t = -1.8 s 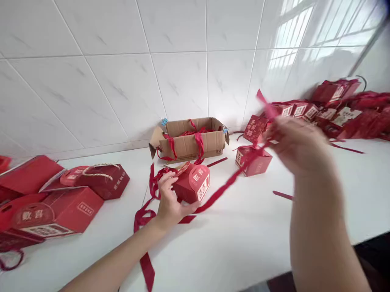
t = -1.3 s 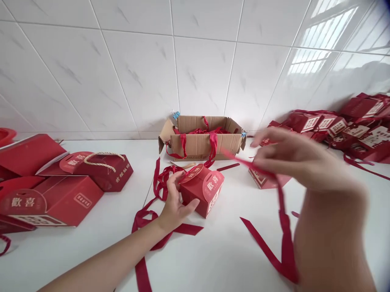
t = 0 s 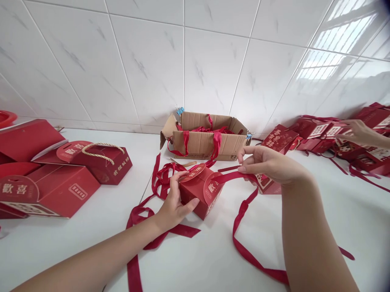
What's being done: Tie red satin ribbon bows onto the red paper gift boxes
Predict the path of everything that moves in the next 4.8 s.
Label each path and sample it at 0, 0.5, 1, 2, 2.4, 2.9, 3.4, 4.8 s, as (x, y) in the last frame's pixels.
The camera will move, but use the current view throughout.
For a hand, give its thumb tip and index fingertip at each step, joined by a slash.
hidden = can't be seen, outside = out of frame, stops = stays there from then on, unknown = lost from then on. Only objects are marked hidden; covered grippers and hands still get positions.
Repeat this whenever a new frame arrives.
small red paper gift box: (200, 190) (201, 190) (201, 190) (202, 203) (200, 205) (202, 207) (206, 211) (216, 214)
red satin ribbon: (241, 213) (241, 212) (234, 214) (225, 216) (225, 217) (226, 217) (227, 224) (222, 205)
left hand: (197, 197)/(188, 173) (197, 198)/(187, 174) (198, 199)/(188, 174) (184, 189)/(188, 194) (182, 188)/(193, 185) (184, 192)/(186, 201) (188, 198)/(187, 206) (205, 119)/(202, 141)
right hand: (239, 170)/(242, 165) (237, 171)/(241, 166) (218, 180)/(221, 174) (202, 186)/(205, 181) (201, 180)/(207, 176) (197, 175)/(204, 169) (197, 182)/(194, 178) (262, 241)/(248, 242)

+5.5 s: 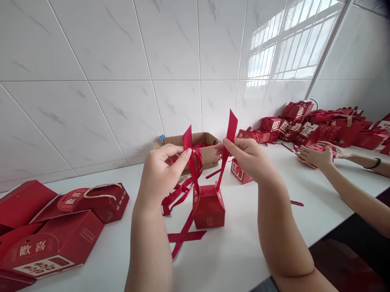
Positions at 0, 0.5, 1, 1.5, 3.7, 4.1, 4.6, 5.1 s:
red satin ribbon: (207, 185) (210, 151) (214, 150) (219, 157) (214, 200) (215, 198) (215, 194) (214, 194)
left hand: (190, 152)/(192, 160) (206, 144)/(203, 142) (211, 146)/(206, 132) (212, 162)/(218, 160) (193, 160)/(193, 168) (190, 158)/(187, 147) (212, 212)/(208, 194) (212, 213)/(211, 190)
right hand: (222, 139)/(216, 152) (214, 136)/(214, 149) (214, 139)/(209, 158) (220, 139)/(207, 149) (275, 267)/(267, 275) (262, 171)/(266, 152) (218, 200)/(211, 193) (218, 197)/(215, 192)

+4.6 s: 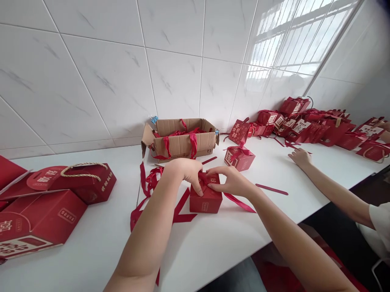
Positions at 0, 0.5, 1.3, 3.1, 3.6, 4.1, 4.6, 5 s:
red satin ribbon: (208, 179) (207, 180) (207, 179) (216, 168) (222, 164) (220, 167) (214, 180) (211, 179)
left hand: (204, 196)/(201, 180) (204, 197)/(204, 176) (201, 163)/(198, 169) (211, 191)/(204, 181) unknown
right hand: (211, 185)/(205, 179) (211, 182)/(208, 178) (242, 174)/(235, 173) (238, 110)/(220, 131) (247, 107)/(231, 129) (249, 111)/(238, 132) (224, 143)/(228, 156) (211, 174)/(221, 171)

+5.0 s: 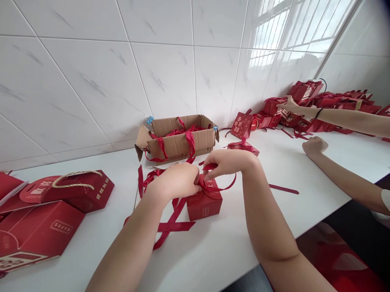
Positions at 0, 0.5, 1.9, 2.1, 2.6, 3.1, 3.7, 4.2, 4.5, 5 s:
red satin ribbon: (206, 184) (206, 181) (211, 181) (212, 181) (210, 189) (209, 192) (204, 192) (202, 193) (201, 189) (214, 207)
left hand: (194, 190)/(190, 190) (193, 191)/(192, 187) (212, 193)/(203, 185) (211, 193)/(202, 185) (212, 200)/(202, 186) (198, 183)/(198, 185) (191, 185)/(193, 183) (191, 184)/(194, 183) (183, 178)/(183, 177) (197, 193)/(198, 190)
right hand: (206, 179)/(218, 174) (208, 190)/(206, 181) (210, 144)/(222, 159) (214, 151)/(233, 166) (231, 189)/(240, 205) (225, 209)/(223, 210) (216, 207)/(214, 212) (212, 216)/(209, 225) (224, 200)/(224, 190) (228, 163)/(226, 156)

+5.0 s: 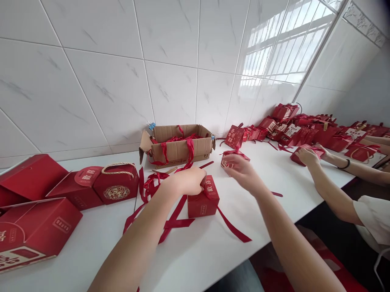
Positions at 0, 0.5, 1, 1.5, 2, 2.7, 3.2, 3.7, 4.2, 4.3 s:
red satin ribbon: (214, 203) (212, 197) (208, 192) (206, 190) (205, 190) (209, 192) (209, 189) (207, 190) (207, 189) (207, 187)
left hand: (200, 191)/(201, 189) (199, 188)/(198, 187) (203, 184)/(202, 183) (199, 182)/(200, 182) (200, 185)/(200, 185) (203, 188)/(201, 188) stops
right hand: (227, 166)/(225, 160) (208, 176)/(204, 177) (215, 176)/(213, 178) (215, 178)/(212, 175) (209, 186)/(206, 186) (213, 187)/(213, 188) (215, 187)/(216, 186) (212, 186)/(214, 186) (216, 180)/(217, 183) (212, 182)/(213, 183)

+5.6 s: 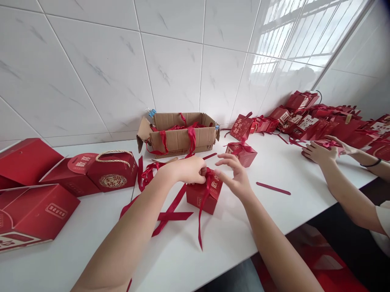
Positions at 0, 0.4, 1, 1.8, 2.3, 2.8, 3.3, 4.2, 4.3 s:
red satin ribbon: (209, 178) (209, 177) (211, 171) (220, 170) (227, 153) (213, 143) (198, 153) (198, 145) (197, 141)
left hand: (202, 181)/(199, 180) (203, 180)/(199, 179) (203, 181)/(200, 180) (203, 181)/(200, 180) (226, 166)/(225, 146) (213, 134)/(218, 127) (202, 113)/(199, 115) (198, 104)/(194, 104) (195, 101)/(191, 104)
right hand: (217, 169)/(217, 169) (212, 174)/(213, 171) (214, 171)/(215, 176) (262, 158)/(254, 169) (235, 156)/(236, 167) (212, 126)/(218, 142) (207, 161)/(221, 169) (201, 143)/(201, 148) (208, 135)/(207, 138)

